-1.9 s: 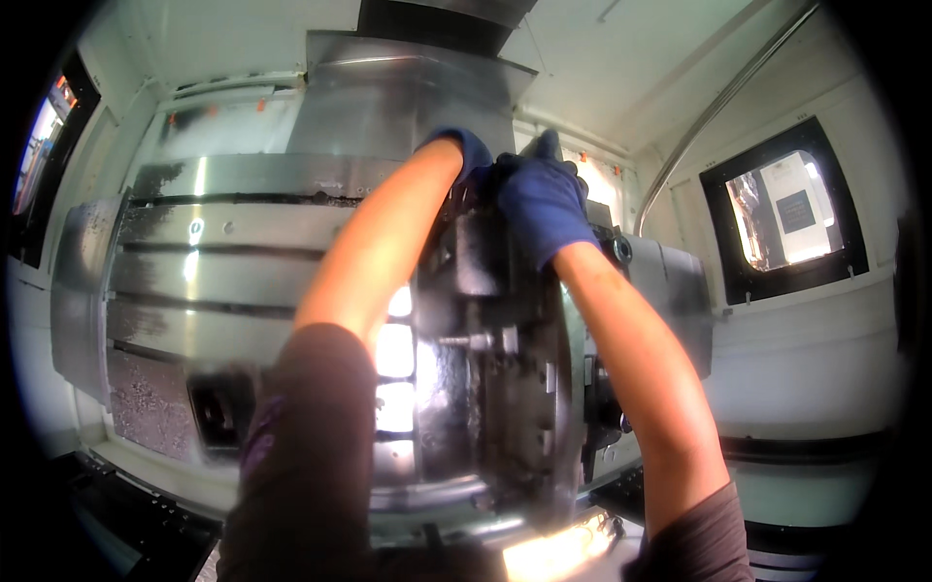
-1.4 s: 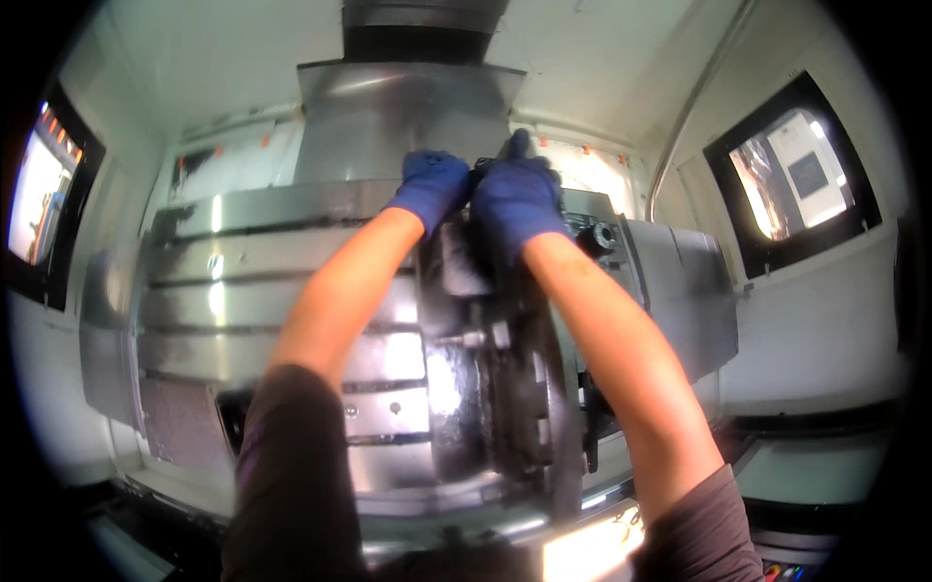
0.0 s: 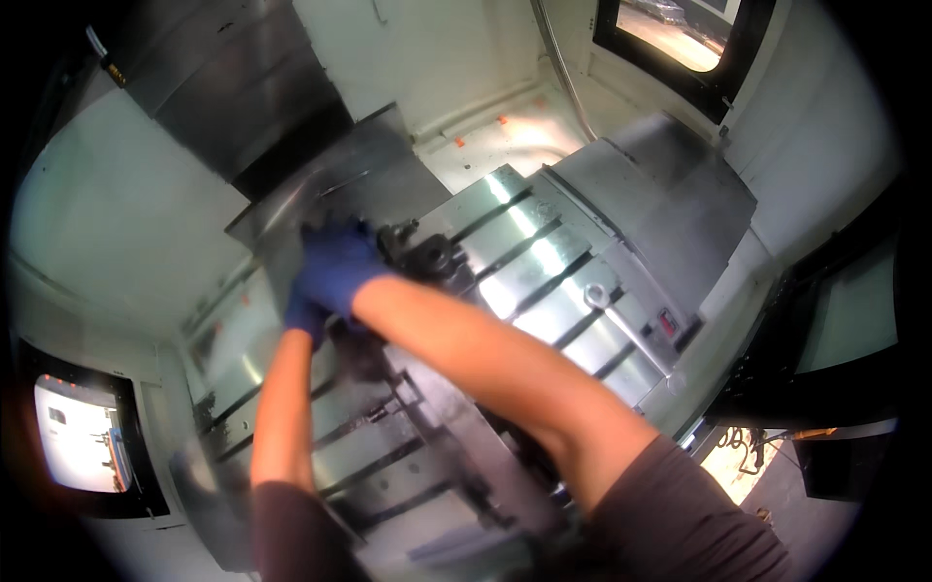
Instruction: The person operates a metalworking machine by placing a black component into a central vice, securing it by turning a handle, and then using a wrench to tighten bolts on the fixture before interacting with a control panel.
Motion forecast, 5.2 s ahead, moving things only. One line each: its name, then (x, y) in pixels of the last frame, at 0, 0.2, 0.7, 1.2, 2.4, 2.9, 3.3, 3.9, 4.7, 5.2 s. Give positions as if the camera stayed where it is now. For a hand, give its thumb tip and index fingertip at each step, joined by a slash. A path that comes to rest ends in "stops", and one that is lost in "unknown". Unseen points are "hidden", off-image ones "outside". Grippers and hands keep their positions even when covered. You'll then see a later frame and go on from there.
black hollow metal component: (302, 530) (302, 530) (302, 530) (302, 530) (302, 530) (302, 530) (302, 530) (334, 512) (404, 578) (407, 558)
left hand: (340, 270)/(343, 262) (315, 290)/(311, 260) (372, 237)/(371, 228) (378, 238)/(378, 229) (304, 277)/(309, 281) (328, 277)/(332, 288) (256, 456)/(254, 450) (328, 520)/(331, 510) (387, 555)/(392, 532) (401, 488)/(396, 453)
right hand: (306, 268)/(310, 227) (394, 142)/(392, 108) (398, 259)/(383, 246) (411, 225)/(402, 227) (414, 217)/(400, 226) (405, 225)/(395, 229) (525, 198)/(505, 188) (388, 540)/(360, 532) (418, 566)/(396, 551) (414, 561)/(393, 496)

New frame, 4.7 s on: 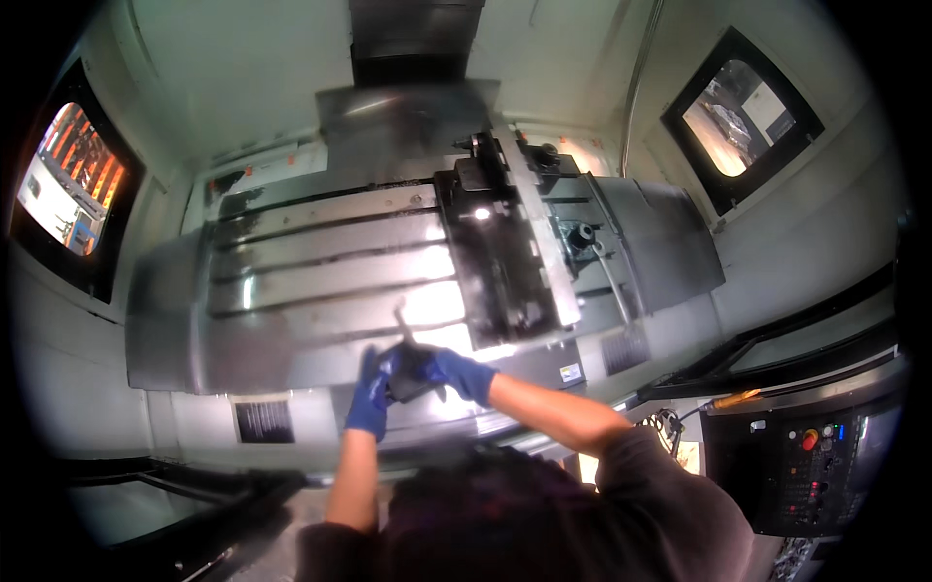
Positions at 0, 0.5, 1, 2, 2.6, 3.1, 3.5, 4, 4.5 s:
black hollow metal component: (411, 370) (489, 286) (500, 274) (502, 285) (496, 279) (504, 276) (507, 267) stops
left hand: (391, 355)/(397, 345) (467, 274)/(469, 255) (476, 263)/(479, 257) (484, 262)/(490, 259) (471, 260)/(471, 254) (486, 256)/(479, 248) (498, 254)/(492, 246) (499, 279)/(491, 254) (507, 264)/(491, 244)
right hand: (418, 374)/(401, 356) (499, 285)/(506, 236) (580, 271)/(576, 244) (565, 275)/(567, 241) (564, 277)/(565, 243) (550, 267)/(555, 242) (520, 237)/(527, 202) (523, 239)/(552, 195) (523, 241)/(543, 196)

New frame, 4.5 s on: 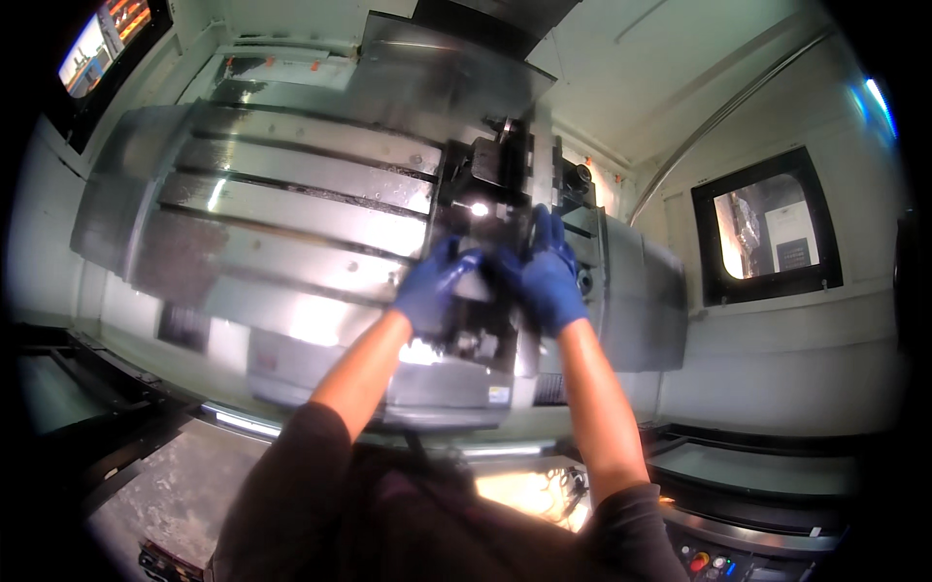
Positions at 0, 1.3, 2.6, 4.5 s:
left hand: (473, 267)/(464, 236) (467, 312)/(487, 318) (465, 339)/(460, 310) (466, 326)/(471, 315)
right hand: (501, 250)/(544, 209) (478, 342)/(455, 303) (495, 332)/(486, 304) (501, 326)/(491, 301)

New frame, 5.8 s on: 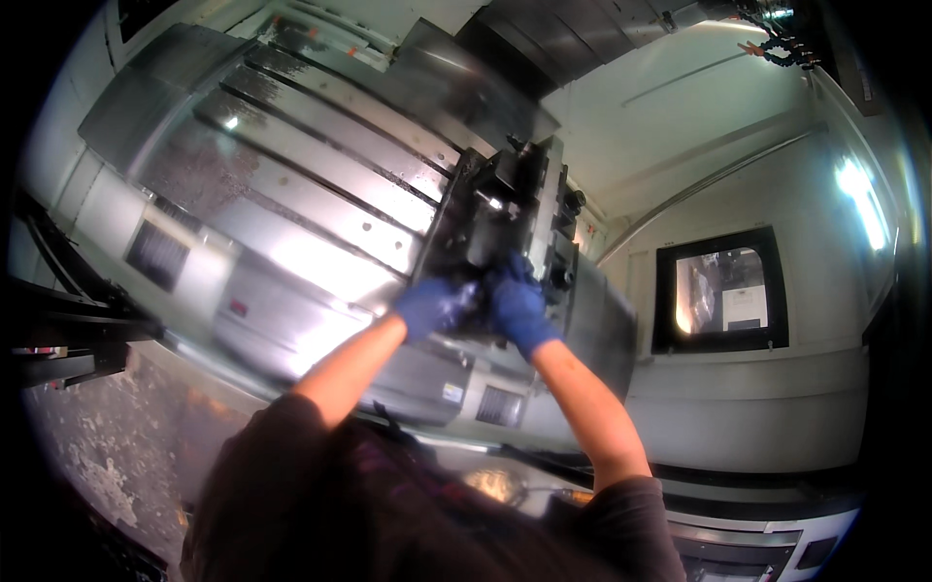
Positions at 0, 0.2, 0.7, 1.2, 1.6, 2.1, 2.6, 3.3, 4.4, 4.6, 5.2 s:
left hand: (471, 301)/(471, 293) (472, 305)/(476, 290) (474, 300)/(473, 290) (470, 306)/(464, 304) (460, 312)/(458, 302) (458, 306)/(453, 299) (472, 290)/(465, 273) (495, 226)/(490, 221) (490, 213)/(496, 199) (482, 222)/(484, 206) (484, 224)/(484, 214)
right hand: (487, 307)/(484, 278) (491, 307)/(485, 278) (490, 307)/(484, 277) (479, 299)/(479, 271) (502, 307)/(509, 270) (522, 403)/(536, 387) (578, 320)/(595, 293) (554, 221)/(563, 198) (497, 217)/(509, 197) (498, 210)/(509, 186) (509, 220)/(511, 200)

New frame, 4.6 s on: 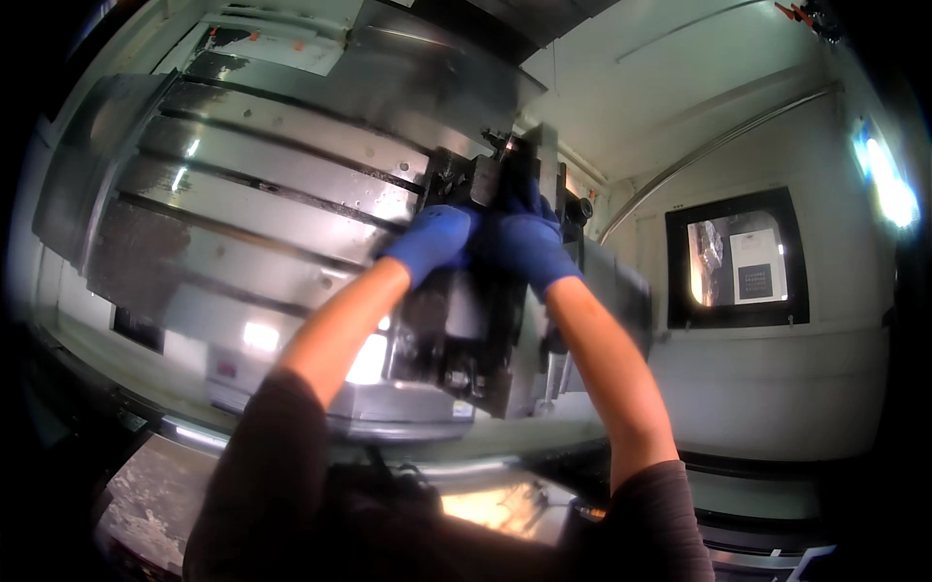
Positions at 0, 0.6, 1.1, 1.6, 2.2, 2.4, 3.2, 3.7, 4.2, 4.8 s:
steel clamp nut: hidden hidden hidden (475, 241) hidden hidden (466, 214) (451, 204) hidden hidden
left hand: (465, 252)/(465, 230) (467, 254)/(467, 240) (464, 251)/(469, 235) (471, 256)/(483, 235) (468, 251)/(469, 236) (472, 253)/(471, 240) (463, 223)/(464, 210) (449, 219)/(441, 215) (454, 238)/(451, 237) (457, 242)/(450, 236)
right hand: (481, 241)/(492, 204) (497, 252)/(497, 222) (512, 223)/(513, 190) (516, 241)/(519, 206) (489, 247)/(492, 209) (492, 248)/(497, 212) (492, 249)/(488, 229) (491, 250)/(490, 227) (491, 243)/(487, 226) (476, 240)/(482, 224)

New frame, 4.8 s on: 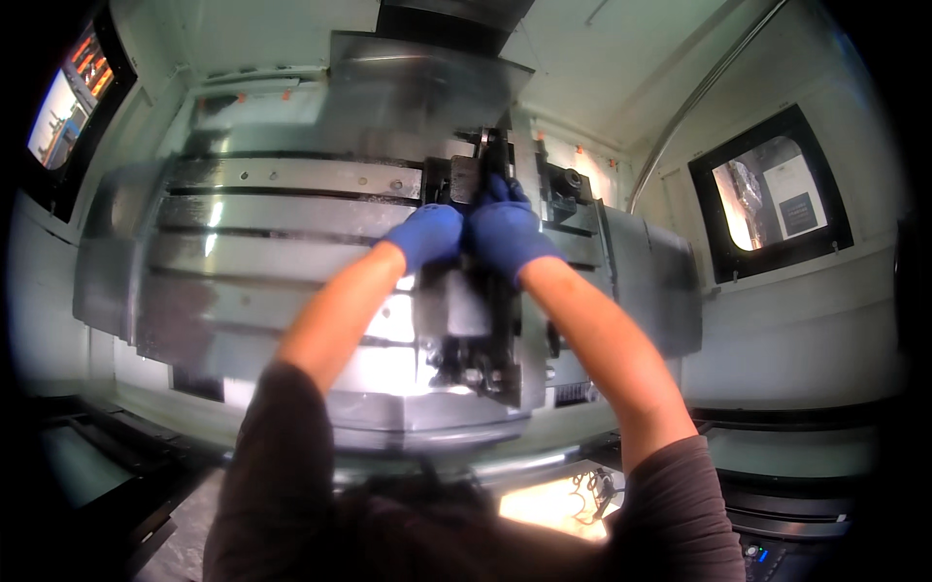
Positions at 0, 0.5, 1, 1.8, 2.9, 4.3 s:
right hand: (476, 238)/(480, 221) (497, 218)/(489, 196) (612, 380)/(614, 371) (484, 235)/(477, 205) (480, 249)/(480, 194) (636, 356)/(636, 344)

